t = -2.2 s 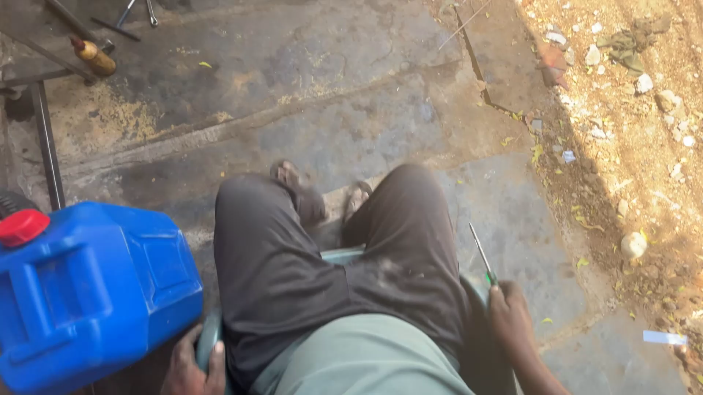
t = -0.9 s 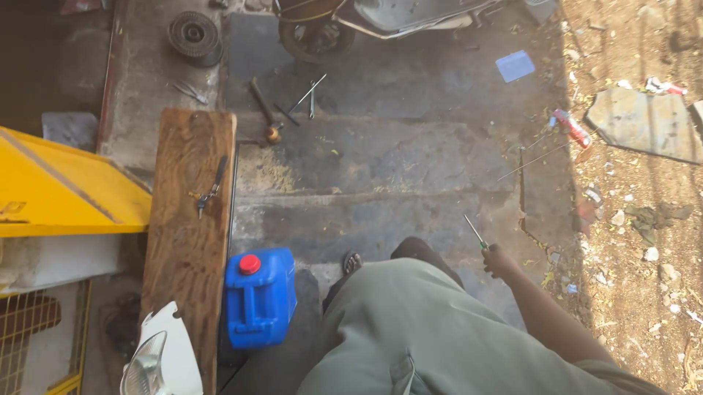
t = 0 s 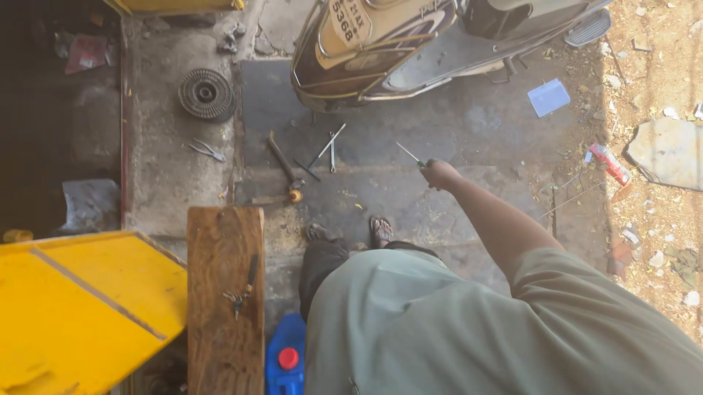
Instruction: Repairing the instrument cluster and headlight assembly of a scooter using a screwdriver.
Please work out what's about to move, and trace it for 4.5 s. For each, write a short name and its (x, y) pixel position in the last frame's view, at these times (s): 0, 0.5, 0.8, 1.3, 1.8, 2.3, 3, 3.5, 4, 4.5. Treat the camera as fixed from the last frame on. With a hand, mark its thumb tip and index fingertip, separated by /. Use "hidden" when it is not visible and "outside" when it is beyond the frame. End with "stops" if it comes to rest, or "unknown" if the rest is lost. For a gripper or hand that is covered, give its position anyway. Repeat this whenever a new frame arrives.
green-handled screwdriver: (417, 161) (401, 145) (384, 115) (321, 2) (328, 37) (260, 100) outside outside outside outside
right hand: (424, 169)/(429, 176) (403, 148)/(415, 158) (384, 114)/(395, 126) (321, 3)/(330, 18) (318, 38)/(318, 59) (257, 93)/(255, 112) outside outside outside outside

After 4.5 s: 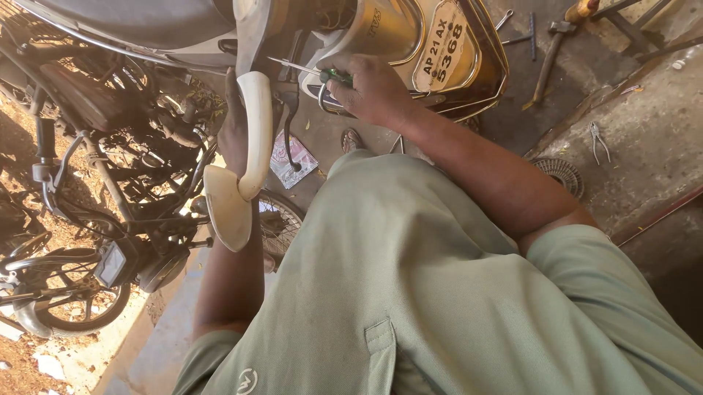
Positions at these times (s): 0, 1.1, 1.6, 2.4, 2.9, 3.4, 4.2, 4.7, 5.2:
green-handled screwdriver: (315, 71) (311, 74) (313, 75) (318, 69) (327, 77) (322, 83) (323, 81) (313, 86) (296, 68)
scooter handlebar with instrument cluster and white mirror: (261, 13) (266, 12) (266, 12) outside outside outside outside outside outside
left hand: (281, 109)/(222, 71) (280, 107)/(220, 72) (275, 109)/(221, 72) (271, 106)/(221, 68) (278, 114)/(222, 71) (266, 111)/(228, 71) (265, 106)/(224, 67) (271, 115)/(220, 70) (263, 108)/(221, 71)
right hand: (331, 84)/(322, 67) (329, 87)/(320, 69) (329, 87)/(320, 70) (321, 68)/(312, 73) (321, 73)/(313, 69) (313, 81)/(308, 83) (315, 83)/(309, 77) (306, 96)/(305, 80) (316, 87)/(298, 68)

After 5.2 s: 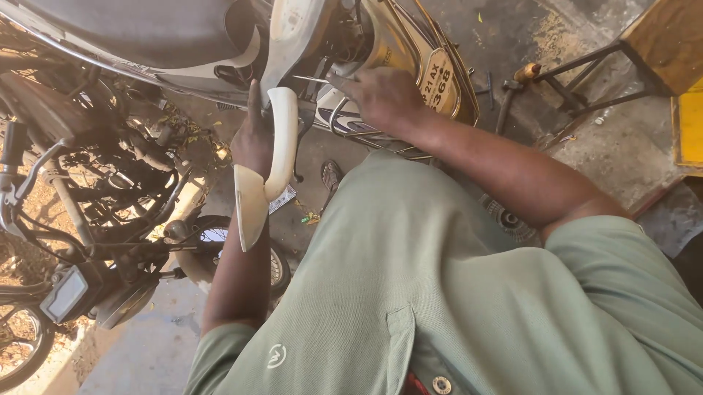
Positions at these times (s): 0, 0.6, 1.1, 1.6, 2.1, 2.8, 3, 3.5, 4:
green-handled screwdriver: (327, 82) (339, 85) (335, 86) (344, 85) stops
left hand: (284, 119)/(249, 80) (299, 118)/(252, 75) (294, 117)/(248, 77) (287, 115)/(249, 77) (278, 112)/(249, 77) (278, 113)/(249, 77) (278, 113)/(250, 77) (298, 115)/(248, 77) (286, 114)/(249, 77)
right hand: (344, 101)/(329, 82) (349, 82)/(343, 70) (348, 95)/(342, 80) (369, 78)/(360, 88) (365, 87)/(363, 86) (370, 83)/(369, 86) (371, 87)/(369, 91) (364, 99)/(362, 88) (361, 101)/(360, 82)

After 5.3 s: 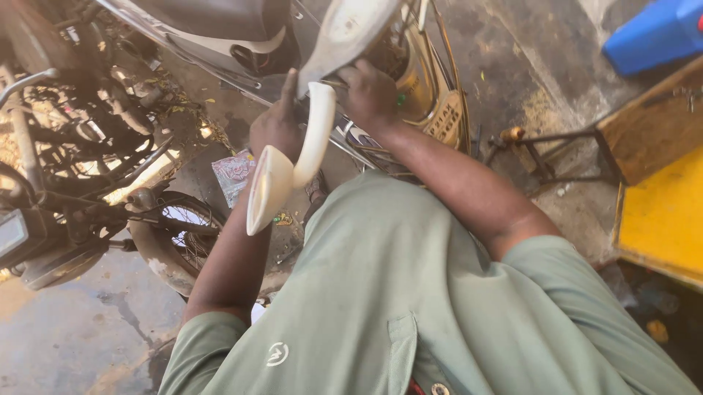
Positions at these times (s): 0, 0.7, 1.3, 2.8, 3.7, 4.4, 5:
green-handled screwdriver: (379, 88) (354, 84) (351, 76) (355, 74) (365, 140) (478, 135) (481, 131)
scooter handlebar with instrument cluster and white mirror: (354, 24) (369, 6) (371, 4) (374, 0) (366, 2) (366, 2) outside
left hand: (308, 116)/(289, 68) (323, 120)/(288, 72) (322, 124)/(289, 73) (323, 130)/(290, 74) (361, 142)/(372, 139) (399, 149)/(404, 149) outside
right hand: (330, 85)/(333, 72) (330, 85)/(345, 74) (328, 86)/(341, 78) (334, 83)/(346, 79) (349, 153)/(350, 143) (478, 127)/(473, 121) (478, 128)/(475, 128)

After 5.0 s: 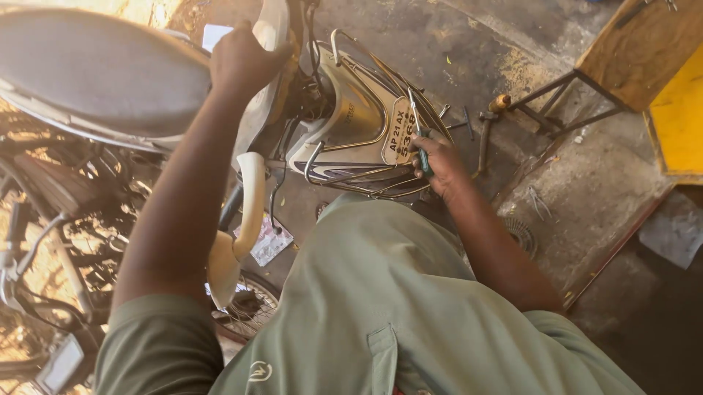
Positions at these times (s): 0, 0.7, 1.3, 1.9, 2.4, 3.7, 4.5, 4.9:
green-handled screwdriver: (420, 137) (396, 118) (355, 93) (348, 94) (345, 96) (341, 105) (350, 86) (350, 87)
scooter handlebar with instrument cluster and white mirror: (269, 60) (290, 62) (278, 82) (277, 85) (275, 85) (270, 87) stops
left hand: (285, 51)/(251, 38) (279, 93)/(264, 63) (320, 36)/(298, 31) (312, 48)/(295, 21) (310, 54)/(300, 26) (313, 49)/(298, 31) (320, 47)/(297, 33) (319, 53)/(298, 36)
right hand: (415, 136)/(414, 136) (403, 129)/(396, 115) (354, 102)/(349, 88) (347, 103)/(343, 90) (347, 106)/(344, 93) (345, 98)/(339, 102) (350, 95)/(351, 80) (352, 92)/(352, 80)

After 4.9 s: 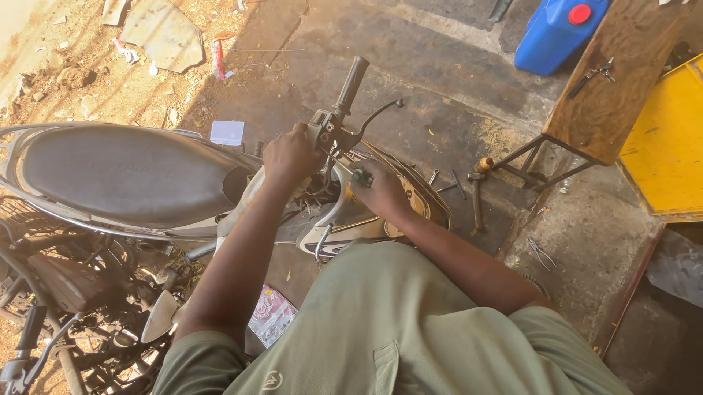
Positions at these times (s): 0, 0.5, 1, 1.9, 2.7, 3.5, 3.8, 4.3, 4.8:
right hand: (354, 175)/(353, 165) (351, 180)/(349, 173) (350, 179)/(351, 171) (352, 180)/(355, 169) (356, 181)/(353, 174) (354, 178)/(359, 171) stops

